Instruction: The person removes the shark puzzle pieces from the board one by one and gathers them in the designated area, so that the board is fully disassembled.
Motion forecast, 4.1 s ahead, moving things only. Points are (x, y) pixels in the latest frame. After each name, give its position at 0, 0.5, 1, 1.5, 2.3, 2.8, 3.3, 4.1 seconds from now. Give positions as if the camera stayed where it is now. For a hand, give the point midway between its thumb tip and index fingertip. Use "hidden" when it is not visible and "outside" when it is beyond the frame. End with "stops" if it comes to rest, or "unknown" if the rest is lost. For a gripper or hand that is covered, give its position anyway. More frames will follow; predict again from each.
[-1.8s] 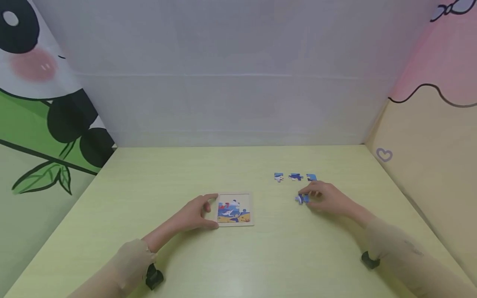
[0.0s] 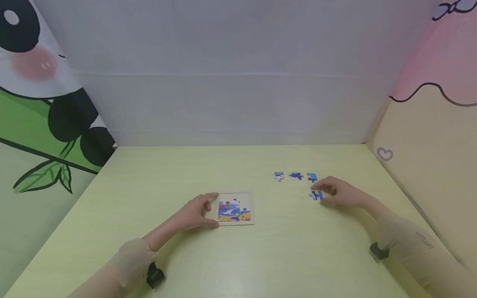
right hand: (309, 194) (294, 191) (261, 191) (236, 197) (228, 204) (228, 205) (228, 204) (232, 199)

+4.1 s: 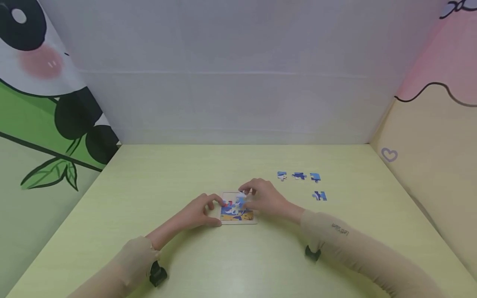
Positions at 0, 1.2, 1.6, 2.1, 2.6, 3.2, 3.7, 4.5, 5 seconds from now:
light blue and white puzzle piece: (241, 202) (287, 199) (298, 198) (302, 196) stops
right hand: (234, 198) (280, 198) (291, 196) (295, 194) (296, 194) (297, 194) (297, 194) (292, 190) (261, 185)

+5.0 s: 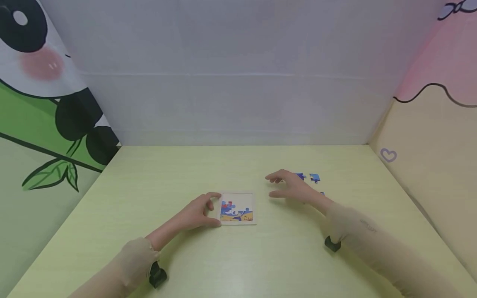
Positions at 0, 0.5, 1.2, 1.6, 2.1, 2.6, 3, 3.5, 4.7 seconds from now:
blue and red puzzle piece: (227, 205) (227, 205) (227, 206) (228, 205) (228, 205) (235, 197) (250, 194) (270, 195) (285, 196)
right hand: (261, 186) (233, 195) (224, 205) (224, 204) (224, 202) (232, 195) (246, 191) (265, 193) (279, 195)

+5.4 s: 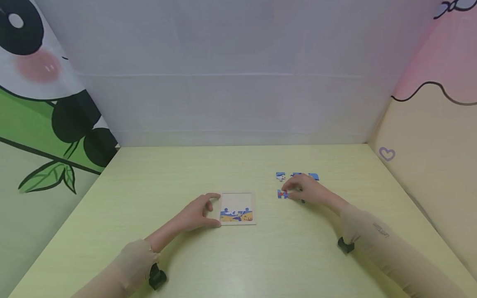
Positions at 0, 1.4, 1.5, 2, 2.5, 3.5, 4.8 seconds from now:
orange and blue corner puzzle piece: (247, 216) (247, 216) (247, 216) (247, 216) (247, 216) (247, 215) (261, 208)
right hand: (278, 193) (252, 193) (248, 197) (239, 213) (238, 217) (238, 217) (252, 207)

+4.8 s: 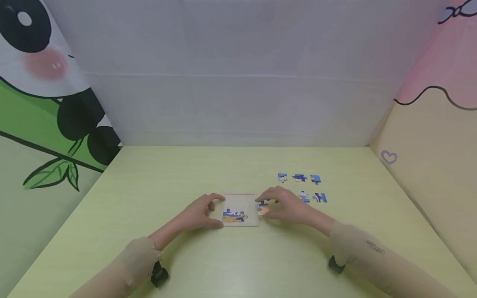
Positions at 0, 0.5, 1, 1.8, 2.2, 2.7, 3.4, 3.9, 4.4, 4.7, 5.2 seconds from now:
orange and blue corner puzzle piece: (263, 209) (289, 212) (318, 219) (328, 219) stops
right hand: (253, 208) (280, 211) (309, 218) (319, 219) (319, 218) (317, 217) (318, 218) (317, 217) (295, 207) (270, 206) (239, 210)

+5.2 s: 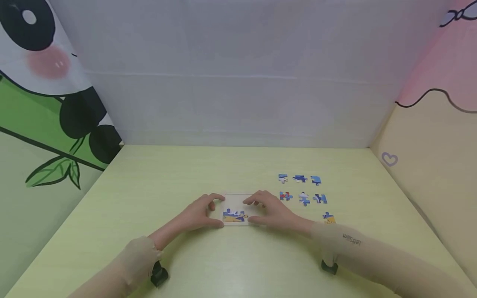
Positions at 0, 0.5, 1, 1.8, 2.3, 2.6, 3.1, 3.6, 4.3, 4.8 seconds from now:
blue, white and sandy puzzle piece: (239, 217) (239, 217) (239, 216) (239, 215) (240, 216) (240, 216) (240, 216) (243, 213) (268, 218) (285, 220)
right hand: (240, 210) (233, 214) (232, 216) (232, 215) (231, 217) (232, 217) (232, 217) (237, 213) (261, 218) (279, 220)

